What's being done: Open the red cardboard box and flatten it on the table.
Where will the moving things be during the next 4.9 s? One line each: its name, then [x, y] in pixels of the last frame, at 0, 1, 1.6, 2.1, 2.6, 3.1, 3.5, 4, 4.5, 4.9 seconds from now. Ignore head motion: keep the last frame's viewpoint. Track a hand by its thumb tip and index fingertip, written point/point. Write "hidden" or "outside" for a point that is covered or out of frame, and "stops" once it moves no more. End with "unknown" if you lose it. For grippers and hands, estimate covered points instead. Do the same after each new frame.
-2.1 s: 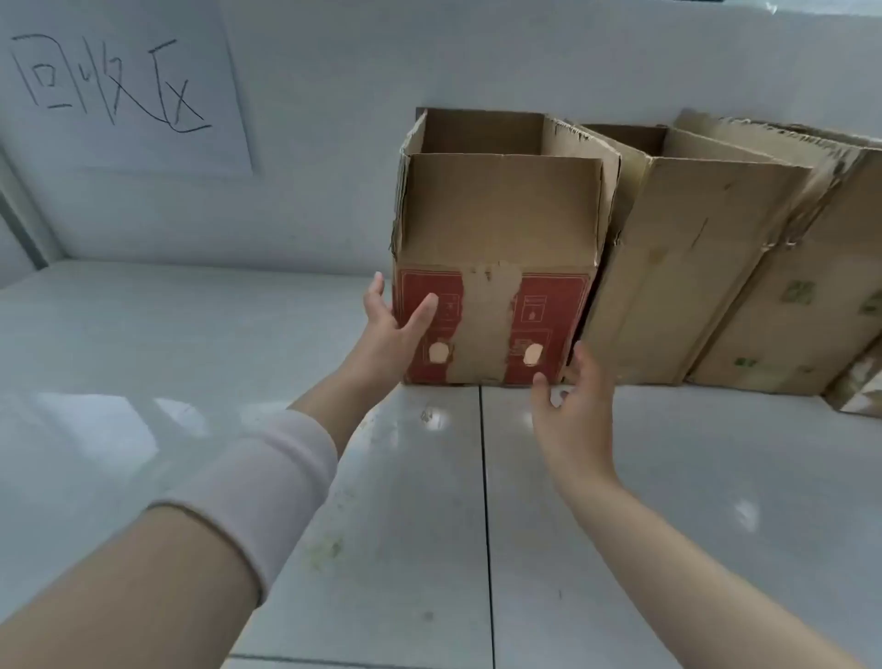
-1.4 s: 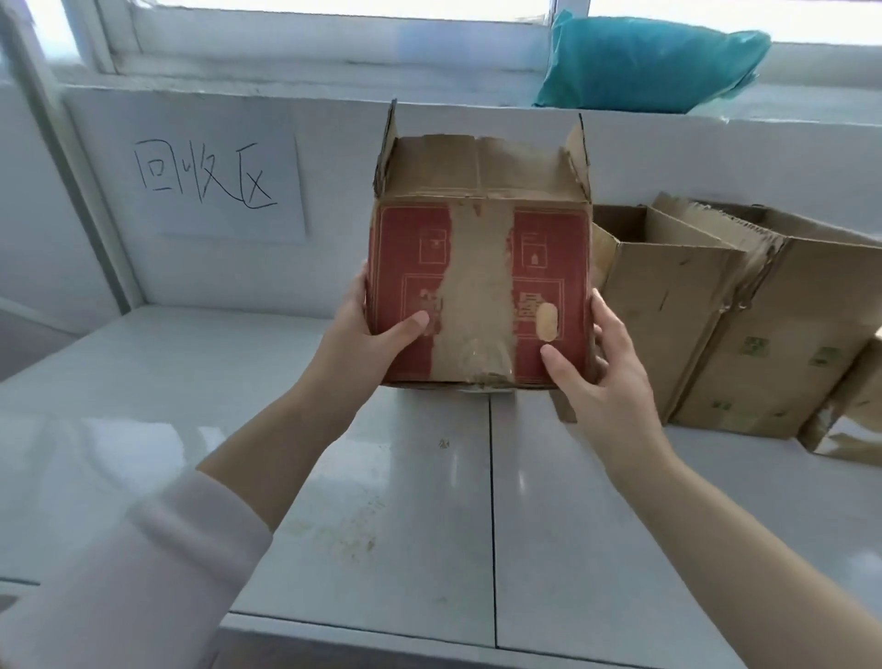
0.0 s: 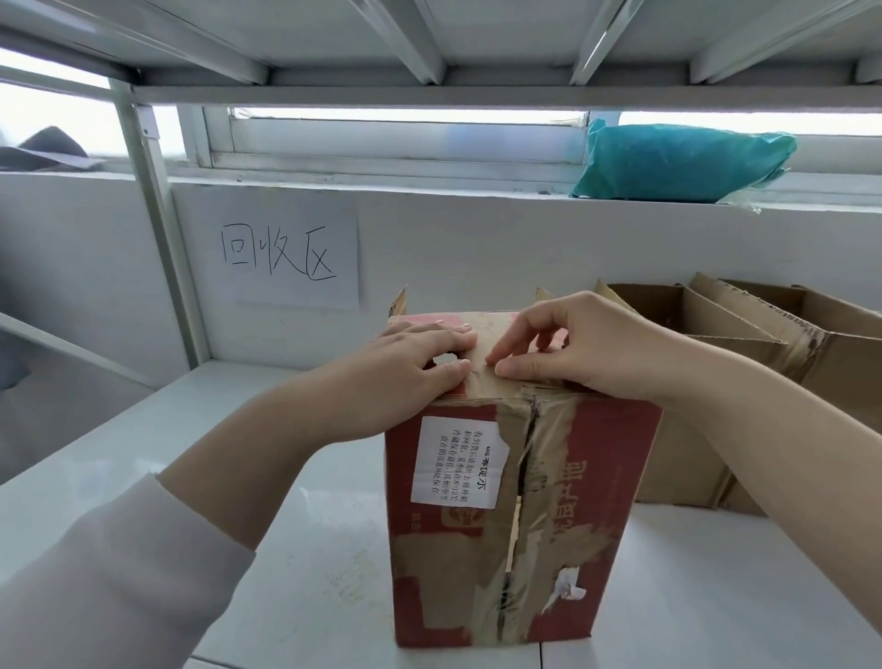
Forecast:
red printed cardboard box: [510, 469] [510, 469] [502, 472] [505, 477] [518, 470] [404, 402] [411, 433] [405, 434] [391, 464] [407, 474]
strip of clear yellowish packing tape: [521, 483] [525, 476] [524, 480] [536, 505] [540, 547] [623, 497] [519, 473] [509, 487] [521, 563] [621, 568]
left hand: [473, 354]/[487, 322] [482, 369]/[493, 339] [481, 367]/[490, 334] [521, 419]/[489, 331] [585, 456]/[509, 348] [310, 363]/[267, 344] [454, 455]/[422, 347] [437, 455]/[422, 370] [526, 535]/[530, 407] [548, 542]/[546, 424]
right hand: [484, 366]/[480, 365] [540, 380]/[529, 365] [508, 352]/[517, 369] [542, 442]/[547, 437] [521, 557]/[558, 552] [630, 515]/[641, 508] [526, 453]/[548, 448] [467, 491]/[517, 463] [545, 560]/[552, 545] [667, 562]/[662, 554]

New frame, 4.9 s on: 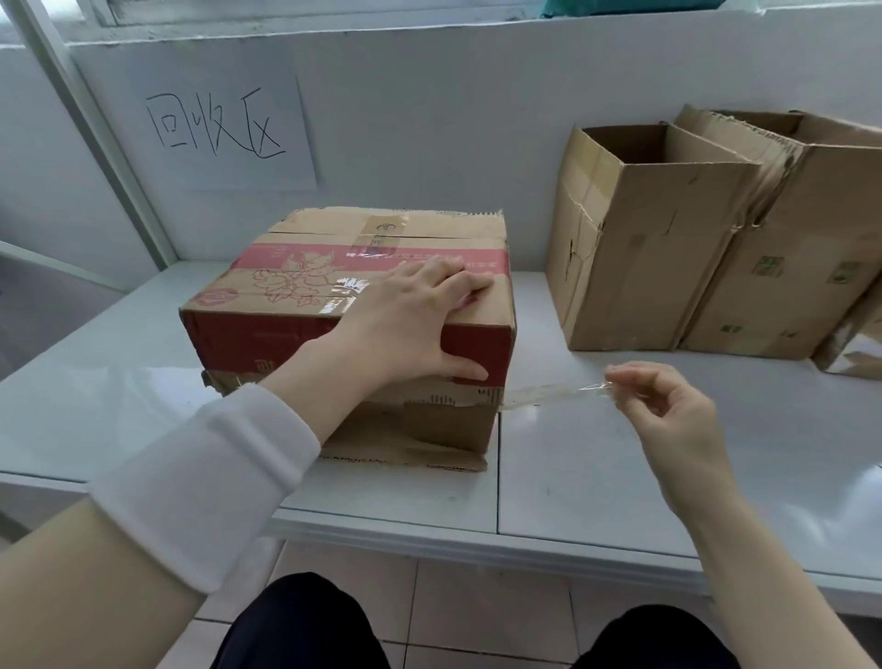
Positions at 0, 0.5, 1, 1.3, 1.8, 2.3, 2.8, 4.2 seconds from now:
red printed cardboard box: [358, 328] [355, 324] [351, 320] [355, 322] [354, 323] [352, 321] [356, 327] [323, 295]
strip of clear yellowish packing tape: [565, 393] [606, 360] [572, 349] [520, 383] [518, 383] [597, 337] [551, 445] [557, 449]
left hand: [492, 373]/[494, 268] [497, 370]/[498, 267] [501, 369]/[498, 266] [503, 372]/[501, 266] [501, 371]/[500, 267] [493, 369]/[490, 269] [511, 369]/[499, 257] [302, 349]/[331, 325]
right hand: [608, 385]/[600, 375] [628, 337]/[659, 333] [598, 328]/[611, 344] [511, 358]/[512, 366] [503, 395]/[510, 385] [600, 329]/[608, 333] [549, 449]/[559, 426] [423, 155]/[432, 168]

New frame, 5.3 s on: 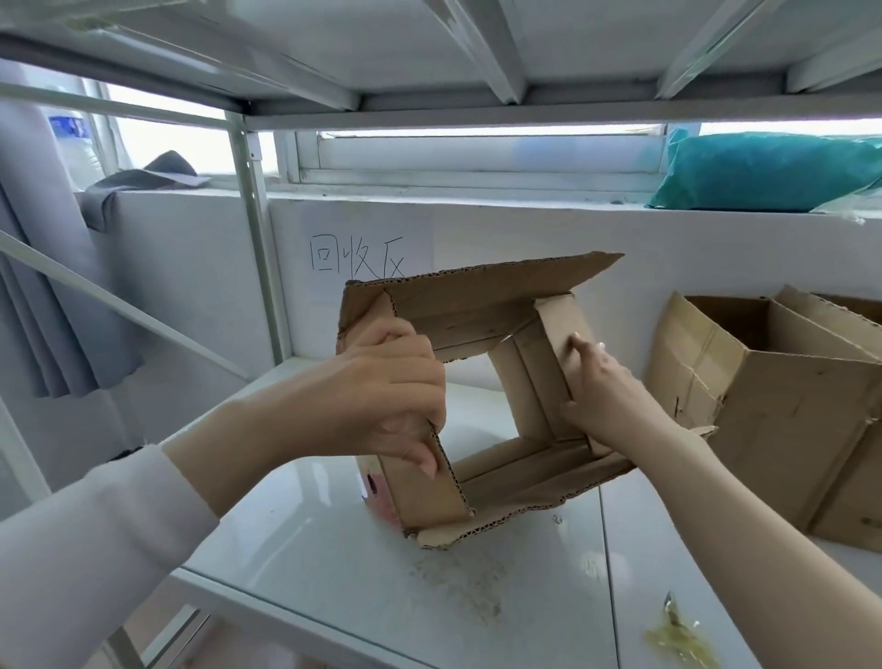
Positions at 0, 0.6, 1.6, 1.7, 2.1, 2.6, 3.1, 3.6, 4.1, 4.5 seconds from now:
red printed cardboard box: [489, 400] [468, 403] [418, 543] [421, 543] [430, 580] [427, 568] [409, 538] [371, 443] [372, 424] [339, 405]
left hand: [454, 455]/[430, 424] [431, 450]/[378, 402] [386, 518]/[385, 472] [393, 491]/[390, 452] [395, 500]/[392, 466] [373, 485]/[369, 461] [230, 548]/[201, 562] [239, 412]/[213, 400] [250, 404]/[243, 396] [321, 410]/[318, 399]
right hand: [563, 401]/[571, 331] [657, 405]/[634, 385] [487, 555]/[495, 513] [471, 541]/[498, 489] [463, 556]/[499, 501] [458, 559]/[498, 507] [493, 555]/[564, 515] [434, 450]/[463, 432] [420, 428]/[451, 430] [453, 439]/[472, 423]

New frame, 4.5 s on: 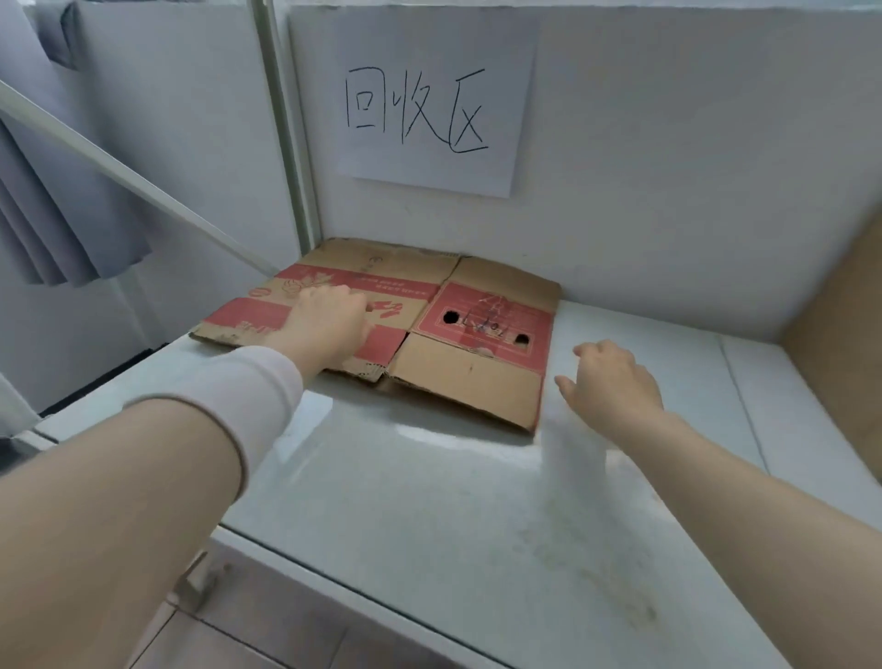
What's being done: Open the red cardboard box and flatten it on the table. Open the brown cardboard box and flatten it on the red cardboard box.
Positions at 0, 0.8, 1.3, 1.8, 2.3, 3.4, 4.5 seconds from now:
plain brown cardboard box with white label: [843, 331] [843, 331] [838, 325] [759, 206] [615, 394] [632, 403] [630, 397]
left hand: [371, 315]/[365, 301] outside outside outside outside outside/[729, 293] outside
right hand: [557, 366]/[579, 346] outside outside outside outside outside outside

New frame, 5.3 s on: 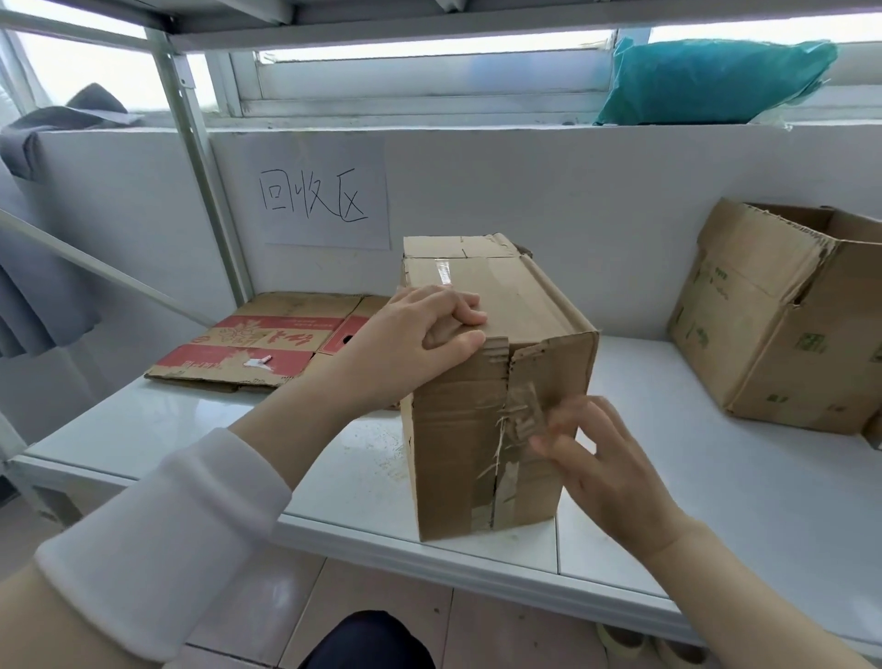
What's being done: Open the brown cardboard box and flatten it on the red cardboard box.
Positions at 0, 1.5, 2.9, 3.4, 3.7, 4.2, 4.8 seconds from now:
plain brown cardboard box with white label: [489, 386] [443, 342] [386, 424] [389, 424] [394, 422] [400, 417] [387, 406]
strip of clear packing tape: [518, 425] [462, 350] [641, 346] [615, 430] [605, 477] hidden hidden
left hand: [487, 331]/[487, 322] [406, 242]/[386, 230] [423, 461]/[424, 416] [438, 454]/[434, 409] [439, 458]/[436, 411] [454, 469]/[459, 382] [379, 414]/[358, 396]
right hand: [519, 431]/[536, 444] [484, 344]/[480, 341] [675, 356]/[681, 340] [656, 416]/[647, 411] [625, 488]/[629, 492] [512, 485]/[542, 421] [476, 391]/[503, 328]

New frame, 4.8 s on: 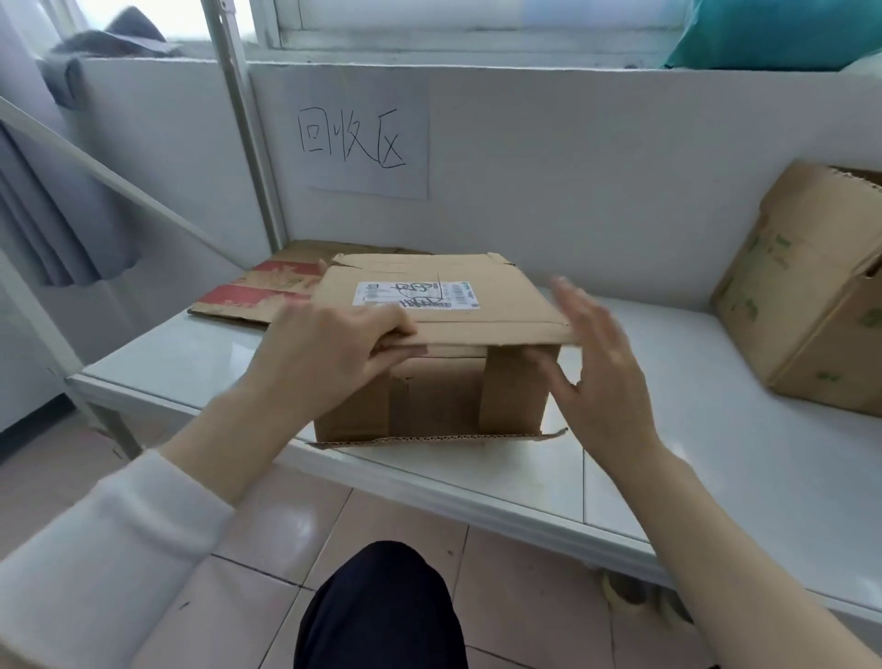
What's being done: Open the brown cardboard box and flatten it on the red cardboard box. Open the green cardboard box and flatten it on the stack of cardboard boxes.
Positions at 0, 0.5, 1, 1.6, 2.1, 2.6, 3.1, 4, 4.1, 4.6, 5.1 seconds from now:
plain brown cardboard box with white label: [434, 345] [436, 356] [448, 350] [369, 393] [387, 418] [365, 424] [349, 305] [356, 299] stops
left hand: [427, 351]/[404, 335] [418, 265]/[444, 246] [358, 387]/[343, 345] [333, 377]/[337, 333] [374, 414]/[374, 376] [238, 432]/[212, 440] [246, 258]/[224, 254] [326, 276]/[316, 278] [361, 277]/[353, 268] [741, 365]/[733, 335] [860, 378]/[796, 314]
right hand: [525, 337]/[556, 276] [497, 368]/[567, 298] [561, 341]/[549, 318] [486, 462]/[472, 400] [439, 429]/[463, 384] [468, 411]/[522, 381] [428, 314]/[444, 315] [421, 297]/[449, 301] [439, 305]/[460, 297] [796, 422]/[807, 383] outside

